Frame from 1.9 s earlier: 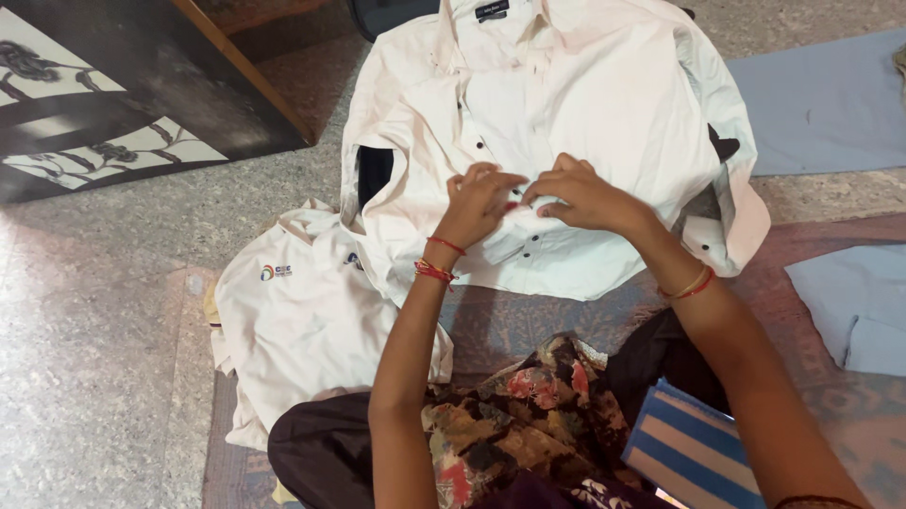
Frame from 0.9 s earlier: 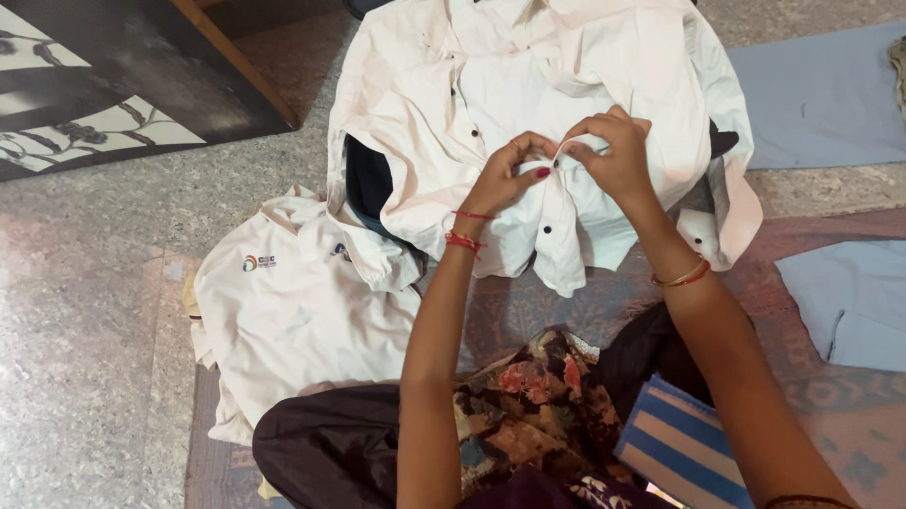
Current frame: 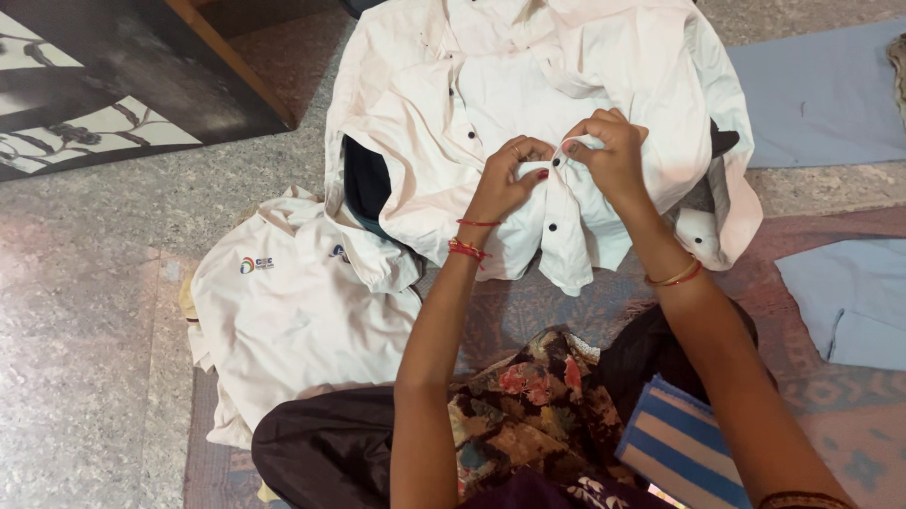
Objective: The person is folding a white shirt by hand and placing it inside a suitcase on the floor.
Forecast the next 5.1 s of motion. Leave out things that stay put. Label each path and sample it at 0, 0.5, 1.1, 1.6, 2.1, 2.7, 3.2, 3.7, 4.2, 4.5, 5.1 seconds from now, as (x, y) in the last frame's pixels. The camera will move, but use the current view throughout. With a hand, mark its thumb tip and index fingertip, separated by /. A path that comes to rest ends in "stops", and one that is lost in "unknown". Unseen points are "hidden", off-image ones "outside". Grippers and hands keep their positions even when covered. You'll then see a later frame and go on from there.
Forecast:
left hand: (546, 177)/(548, 159) (539, 168)/(540, 153) (543, 167)/(539, 157) (549, 171)/(543, 159) (539, 166)/(542, 165) (534, 165)/(534, 164) (525, 159)/(521, 157) (488, 132)/(486, 136) (490, 133)/(487, 127) (545, 161)/(559, 141) (538, 170)/(550, 168)
right hand: (560, 150)/(566, 143) (554, 170)/(557, 154) (543, 175)/(550, 153) (552, 182)/(557, 165) (560, 167)/(558, 163) (540, 175)/(557, 169) (558, 160)/(559, 161) (607, 119)/(623, 116) (545, 172)/(538, 162) (557, 154)/(568, 153) (573, 149)/(567, 154)

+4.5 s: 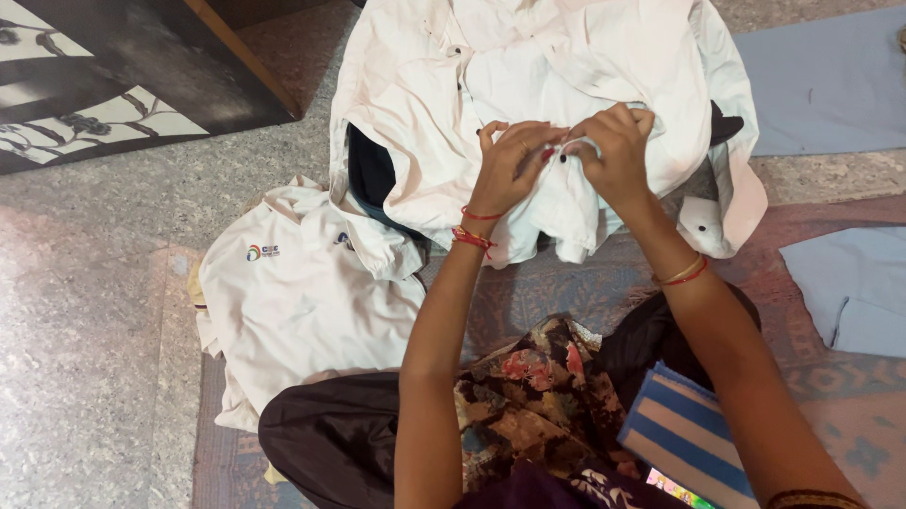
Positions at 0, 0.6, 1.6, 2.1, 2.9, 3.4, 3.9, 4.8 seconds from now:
left hand: (550, 153)/(564, 132) (543, 163)/(555, 160) (546, 170)/(551, 155) (546, 169)/(544, 149) stops
right hand: (562, 146)/(573, 145) (578, 140)/(572, 146) (564, 168)/(570, 153) (560, 168)/(563, 157) (565, 166)/(561, 154) (571, 162)/(563, 153) stops

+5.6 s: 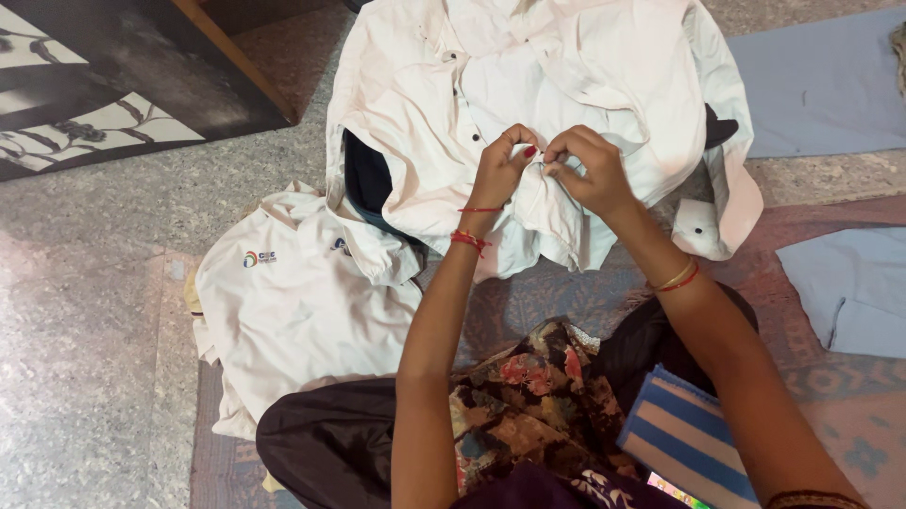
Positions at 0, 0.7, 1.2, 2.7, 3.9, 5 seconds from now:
white long-sleeved button-up shirt: (535, 116) (541, 117) (542, 118) (539, 117) (543, 128) (529, 142)
left hand: (532, 151)/(534, 148) (540, 152)/(543, 145) (532, 149)/(533, 143) (536, 158)/(536, 149) (451, 146)/(439, 140) (398, 230)/(359, 224)
right hand: (543, 166)/(553, 159) (557, 154)/(560, 145) (549, 162)/(556, 151) (562, 159)/(561, 156) (635, 124)/(635, 131) (677, 185)/(692, 174)

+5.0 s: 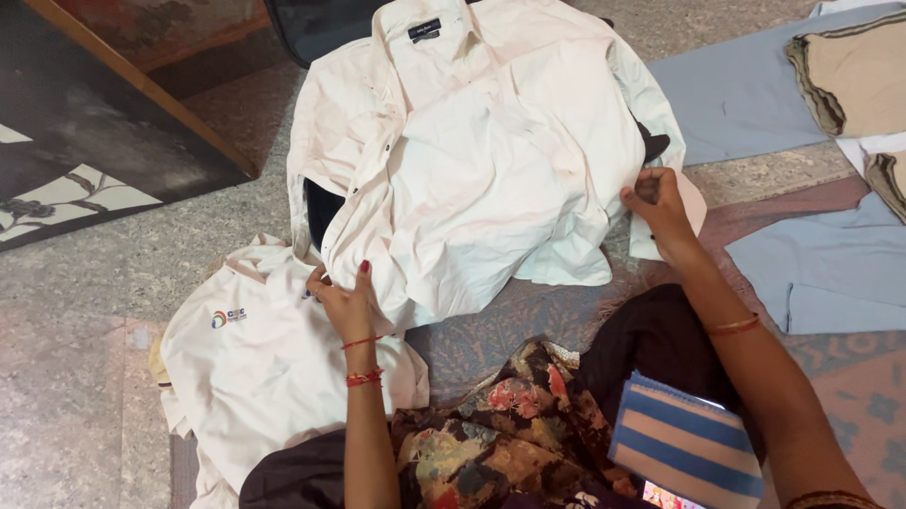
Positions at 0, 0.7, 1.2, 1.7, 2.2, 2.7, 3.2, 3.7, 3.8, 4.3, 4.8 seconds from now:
white long-sleeved button-up shirt: (484, 167) (478, 210) (476, 223) (478, 213) (487, 225) (469, 250) (476, 237) (461, 247) (439, 261) (351, 298) (361, 288)
left hand: (368, 265)/(328, 264) (167, 373)/(131, 376) (319, 325)/(287, 314) (412, 183)/(407, 158) (310, 181)/(276, 149) (350, 272)/(320, 250) (496, 186)/(479, 179) (327, 264)/(306, 232) (275, 279)/(253, 253) (108, 288)/(77, 269) (54, 283)/(32, 262)
right hand: (624, 191)/(637, 180) (803, 172)/(811, 158) (661, 200)/(665, 184) (583, 174)/(580, 140) (719, 233)/(703, 211) (624, 216)/(608, 191) (615, 92)/(620, 55) (593, 150)/(591, 99) (595, 147)/(597, 96) (647, 146)/(658, 124) (792, 92)/(845, 76)

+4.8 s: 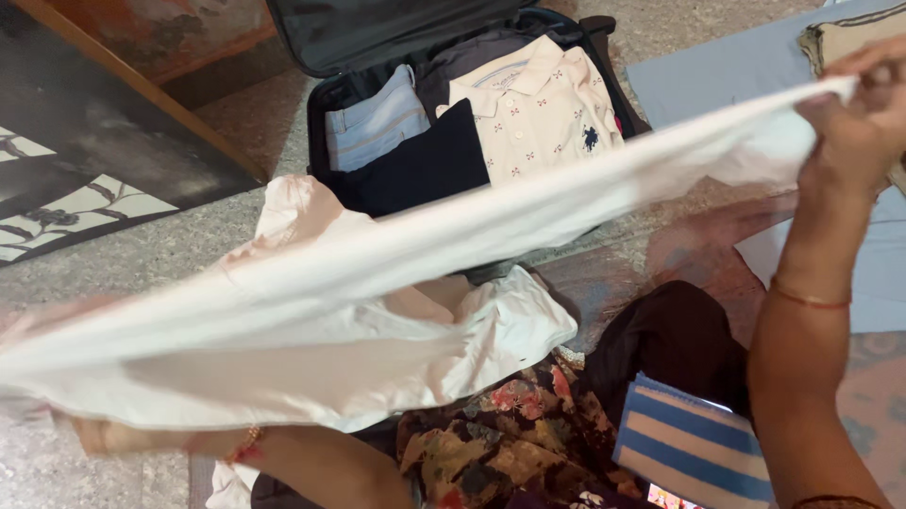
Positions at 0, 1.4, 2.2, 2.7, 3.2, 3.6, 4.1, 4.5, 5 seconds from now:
white long-sleeved button-up shirt: (361, 297) (390, 264) (386, 276) stops
left hand: (73, 297)/(52, 277) (495, 182)/(500, 179) (495, 179)/(474, 142) (502, 186)/(493, 153) (493, 173)/(501, 168) (497, 172)/(495, 157) (498, 175)/(503, 167) (493, 179)/(493, 170) (511, 184)/(503, 171)
right hand: (792, 91)/(847, 73) (645, 139)/(665, 110) (553, 145)/(565, 108) (525, 169)/(510, 143) (520, 179)/(515, 142) (519, 176)/(514, 154) (517, 185)/(514, 163) (511, 188)/(514, 168) (527, 178)/(520, 173)

